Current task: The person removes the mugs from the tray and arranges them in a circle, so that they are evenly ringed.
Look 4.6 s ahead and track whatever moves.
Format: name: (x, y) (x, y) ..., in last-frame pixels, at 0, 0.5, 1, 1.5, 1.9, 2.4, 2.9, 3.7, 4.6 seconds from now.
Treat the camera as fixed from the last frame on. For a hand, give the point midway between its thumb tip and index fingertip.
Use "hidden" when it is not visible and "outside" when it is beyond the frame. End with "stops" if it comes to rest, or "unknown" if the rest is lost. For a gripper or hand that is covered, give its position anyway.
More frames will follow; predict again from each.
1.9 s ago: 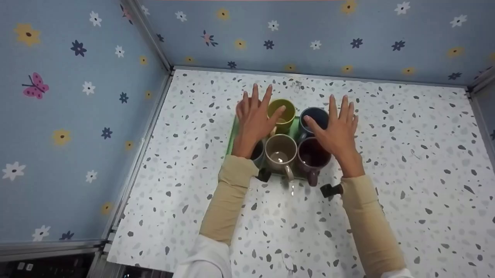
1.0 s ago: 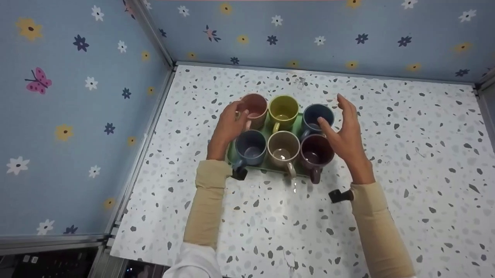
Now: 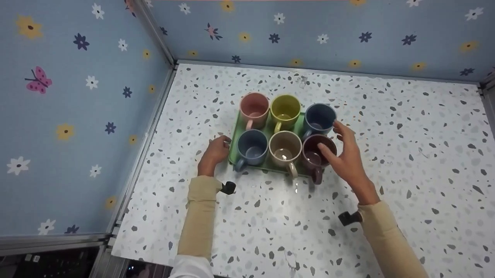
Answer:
maroon mug: (317, 152) (318, 152) (318, 152) (318, 152) (325, 153) (360, 141) (390, 132) (396, 128) (399, 130)
right hand: (322, 130) (313, 144) (310, 147) (311, 147) (319, 148) (355, 136) (386, 124) (393, 118) (396, 122)

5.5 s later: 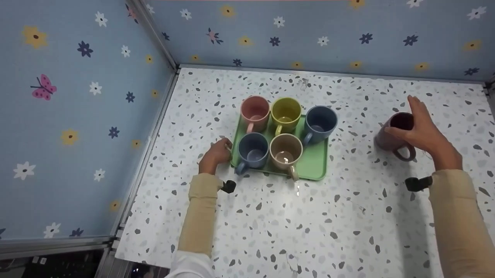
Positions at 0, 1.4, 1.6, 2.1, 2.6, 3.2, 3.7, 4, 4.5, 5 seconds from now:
blue mug: (319, 123) (319, 123) (319, 123) (319, 123) (319, 123) (319, 122) (320, 122) (326, 124) (344, 127) (359, 138)
right hand: (393, 108) (343, 113) (336, 115) (322, 118) (315, 116) (314, 115) (314, 117) (321, 118) (338, 121) (353, 133)

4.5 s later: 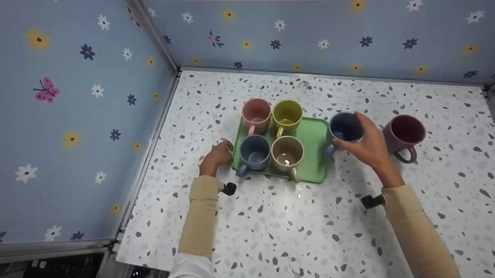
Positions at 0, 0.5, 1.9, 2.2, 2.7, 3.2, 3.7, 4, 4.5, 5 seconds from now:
blue mug: (345, 130) (361, 141) (396, 164) (398, 165) (406, 165) (412, 166) (419, 166) stops
right hand: (339, 123) (355, 135) (391, 158) (393, 158) (401, 157) (411, 158) (419, 157) (421, 157) (422, 157) (421, 148)

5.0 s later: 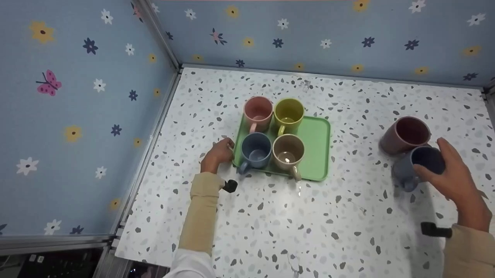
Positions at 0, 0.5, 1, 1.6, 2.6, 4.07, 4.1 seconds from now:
beige mug: (288, 151) (288, 151) (288, 151) (288, 151) (289, 152) (322, 153) (324, 154)
right hand: (422, 148) (394, 137) (360, 133) (319, 141) (284, 145) (317, 148) (319, 149)

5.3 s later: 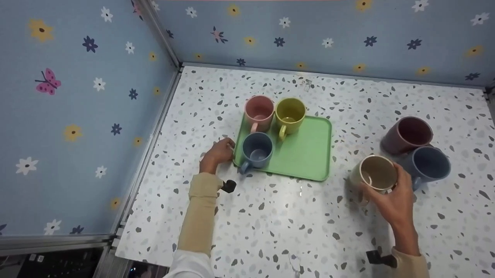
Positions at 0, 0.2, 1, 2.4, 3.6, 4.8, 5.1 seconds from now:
beige mug: (374, 175) (380, 179) (392, 184) (410, 193) stops
right hand: (369, 171) (375, 175) (390, 179) (407, 188) (414, 187) (340, 122) (318, 115)

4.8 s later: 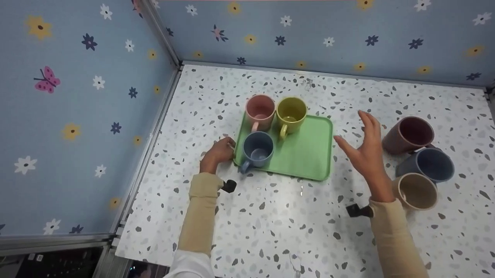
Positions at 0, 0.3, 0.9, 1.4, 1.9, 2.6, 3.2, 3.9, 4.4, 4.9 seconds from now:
yellow mug: (291, 113) (291, 113) (291, 113) (291, 113) (290, 113) (306, 122) (334, 141) (354, 165) (364, 171) (366, 176)
right hand: (341, 122) (319, 115) (295, 109) (285, 104) (284, 107) (299, 115) (326, 135) (348, 158) (356, 164) (360, 168)

